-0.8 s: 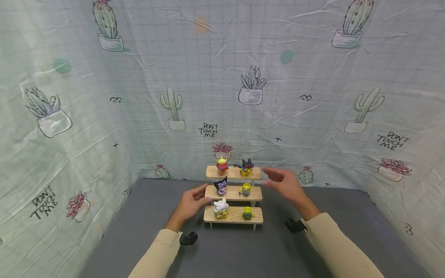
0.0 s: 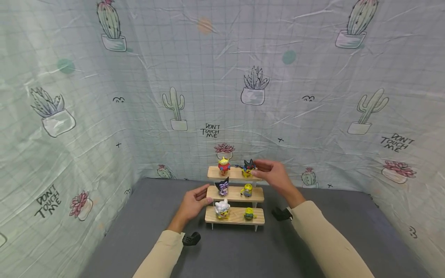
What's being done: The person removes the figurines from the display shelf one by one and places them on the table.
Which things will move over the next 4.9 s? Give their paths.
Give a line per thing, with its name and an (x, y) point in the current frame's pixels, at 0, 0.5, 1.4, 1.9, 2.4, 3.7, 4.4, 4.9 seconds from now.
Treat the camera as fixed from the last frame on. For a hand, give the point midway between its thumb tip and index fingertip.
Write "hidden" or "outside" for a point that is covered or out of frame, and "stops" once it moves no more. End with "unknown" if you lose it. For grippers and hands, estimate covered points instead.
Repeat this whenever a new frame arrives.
black and yellow pointy-eared figurine: (248, 168) (248, 168) (247, 169) (247, 168) (248, 167) (264, 167) (273, 167) (279, 169)
right hand: (252, 166) (247, 165) (245, 167) (245, 167) (246, 165) (263, 165) (272, 166) (278, 167)

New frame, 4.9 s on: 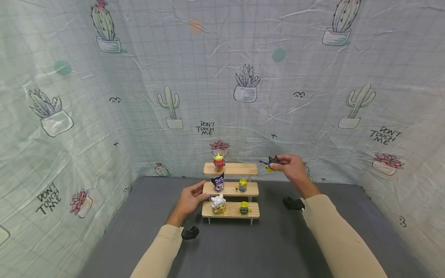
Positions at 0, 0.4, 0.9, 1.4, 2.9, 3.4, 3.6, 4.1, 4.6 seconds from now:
black and yellow pointy-eared figurine: (272, 164) (278, 164) (284, 165) (288, 166) (301, 172) (305, 174) (307, 175) (311, 177) (314, 179)
right hand: (271, 162) (276, 163) (282, 164) (288, 165) (303, 169) (307, 171) (309, 171) (313, 173) (316, 174)

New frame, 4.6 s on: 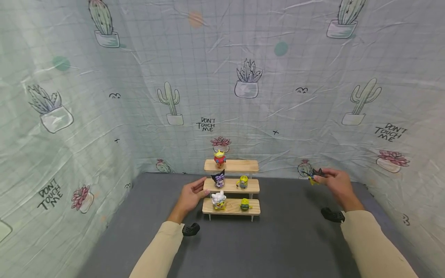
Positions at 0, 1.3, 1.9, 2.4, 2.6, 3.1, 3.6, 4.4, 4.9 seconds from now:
black and yellow pointy-eared figurine: (316, 176) (324, 180) (327, 183) (328, 185) (329, 186) (329, 188) (330, 190) stops
right hand: (318, 172) (326, 177) (330, 180) (334, 182) (334, 183) (334, 184) (333, 187) stops

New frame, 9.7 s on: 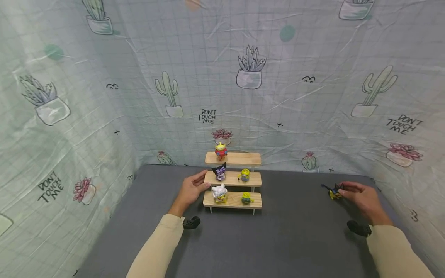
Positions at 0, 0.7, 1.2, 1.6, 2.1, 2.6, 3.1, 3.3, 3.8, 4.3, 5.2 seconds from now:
right hand: (340, 187) (342, 179) (334, 174) (328, 173) (320, 174) (311, 172) (300, 170) (294, 169) (285, 170) (273, 168) (257, 162)

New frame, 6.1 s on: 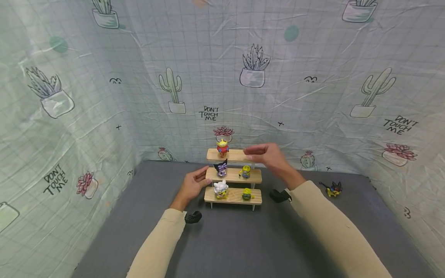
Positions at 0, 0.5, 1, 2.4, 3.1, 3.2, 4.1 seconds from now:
red figurine with yellow-green head: (222, 148) (222, 148) (222, 148) (223, 149) (226, 146) (227, 146) (238, 147)
right hand: (244, 154) (236, 150) (229, 147) (218, 143) (222, 141) (223, 141) (235, 141)

